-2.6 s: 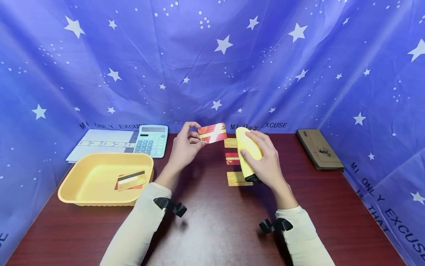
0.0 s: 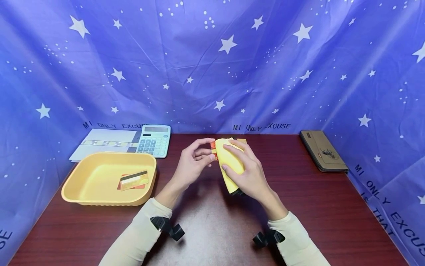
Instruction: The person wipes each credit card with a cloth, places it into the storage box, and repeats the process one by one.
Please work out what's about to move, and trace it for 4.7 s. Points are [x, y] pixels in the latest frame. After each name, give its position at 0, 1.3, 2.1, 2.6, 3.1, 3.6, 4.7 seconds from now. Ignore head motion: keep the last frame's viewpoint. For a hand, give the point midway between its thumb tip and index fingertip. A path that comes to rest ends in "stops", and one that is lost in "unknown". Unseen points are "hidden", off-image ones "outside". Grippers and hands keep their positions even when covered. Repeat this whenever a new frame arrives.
yellow cleaning cloth: [230, 165] [248, 155] [250, 154] [248, 155] [247, 156] [246, 157] [240, 159]
red credit card: [214, 149] [221, 149] [219, 145] [215, 140] [211, 143] [211, 143] [218, 147]
left hand: [218, 149] [210, 146] [206, 146] [203, 141] [200, 141] [200, 139] [209, 145]
right hand: [227, 157] [245, 145] [249, 144] [247, 145] [245, 146] [244, 147] [237, 150]

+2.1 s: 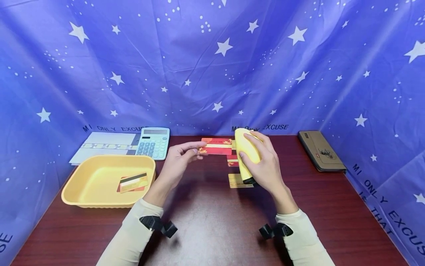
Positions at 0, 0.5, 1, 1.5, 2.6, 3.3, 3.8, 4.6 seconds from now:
yellow cleaning cloth: [248, 154] [246, 156] [245, 156] [243, 157] [238, 160] [231, 165] [227, 168] [238, 161]
left hand: [204, 147] [201, 143] [198, 142] [198, 141] [207, 147] [214, 150] stops
right hand: [246, 145] [244, 146] [242, 147] [241, 148] [235, 151] [226, 157] [222, 160] [234, 151]

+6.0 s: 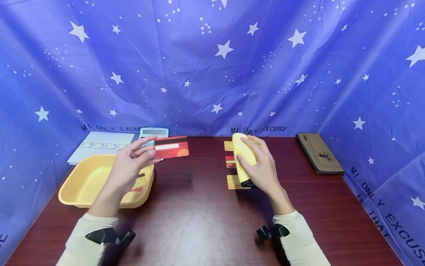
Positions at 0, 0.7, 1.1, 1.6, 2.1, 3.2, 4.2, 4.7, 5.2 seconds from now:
yellow cleaning cloth: [244, 159] [245, 159] [246, 159] [245, 160] [250, 158] [277, 150] [281, 149] [280, 150] [275, 151]
red credit card: [171, 147] [130, 165] [125, 173] [129, 176] [133, 179] stops
yellow credit card: [236, 183] [236, 183] [236, 183] [236, 183] [236, 183] [236, 183] [236, 183] [237, 181] [229, 174]
left hand: [158, 144] [116, 161] [113, 168] [120, 170] [125, 161] [233, 180] [234, 183] [233, 183] [225, 173]
right hand: [243, 148] [243, 149] [244, 148] [244, 149] [248, 147] [278, 138] [282, 137] [282, 138] [276, 139]

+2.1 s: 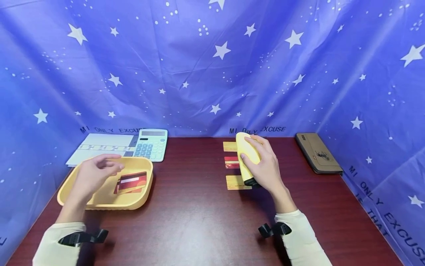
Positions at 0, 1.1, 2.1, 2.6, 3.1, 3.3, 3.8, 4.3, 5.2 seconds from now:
yellow cleaning cloth: [248, 158] [275, 150] [279, 149] [278, 150] [273, 151] [268, 152] [247, 157] [236, 161] [230, 166]
yellow credit card: [238, 183] [238, 183] [238, 183] [235, 181] [227, 174] [220, 162] [201, 148] [201, 147] [206, 153]
left hand: [123, 163] [231, 180] [233, 183] [232, 183] [224, 173] [216, 162] [198, 148] [198, 148] [207, 152]
right hand: [246, 147] [276, 138] [280, 137] [280, 138] [274, 139] [267, 141] [246, 147] [234, 152] [226, 157]

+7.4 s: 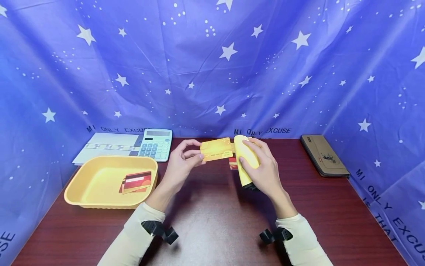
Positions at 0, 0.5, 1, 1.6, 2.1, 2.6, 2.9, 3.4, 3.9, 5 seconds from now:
yellow cleaning cloth: [247, 161] [247, 161] [247, 161] [246, 162] [246, 162] [245, 162] [241, 164] [236, 167] [228, 172] [241, 164]
yellow credit card: [216, 149] [216, 151] [213, 149] [215, 155] [214, 153] [214, 153] [214, 153] [217, 155] [211, 158] [220, 156]
left hand: [206, 151] [205, 153] [205, 150] [206, 153] [205, 149] [205, 150] [205, 150] [212, 153] [215, 155] [212, 153]
right hand: [245, 151] [244, 151] [245, 151] [244, 152] [244, 152] [242, 152] [238, 154] [232, 158] [224, 164] [238, 153]

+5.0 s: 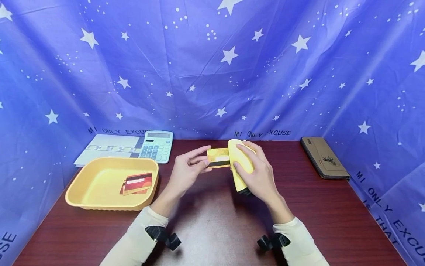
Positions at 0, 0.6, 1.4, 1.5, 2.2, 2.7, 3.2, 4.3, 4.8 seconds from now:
yellow cleaning cloth: [241, 166] [247, 163] [247, 164] [247, 164] [247, 164] [250, 163] [260, 160] [274, 156] [273, 156]
yellow credit card: [221, 157] [192, 154] [139, 166] [136, 167] [137, 176] [143, 185] stops
left hand: [212, 155] [180, 150] [129, 160] [126, 162] [128, 168] [130, 168] [185, 160] [235, 162] [236, 165]
right hand: [239, 155] [245, 153] [245, 153] [245, 153] [245, 153] [247, 152] [258, 148] [275, 143] [274, 144]

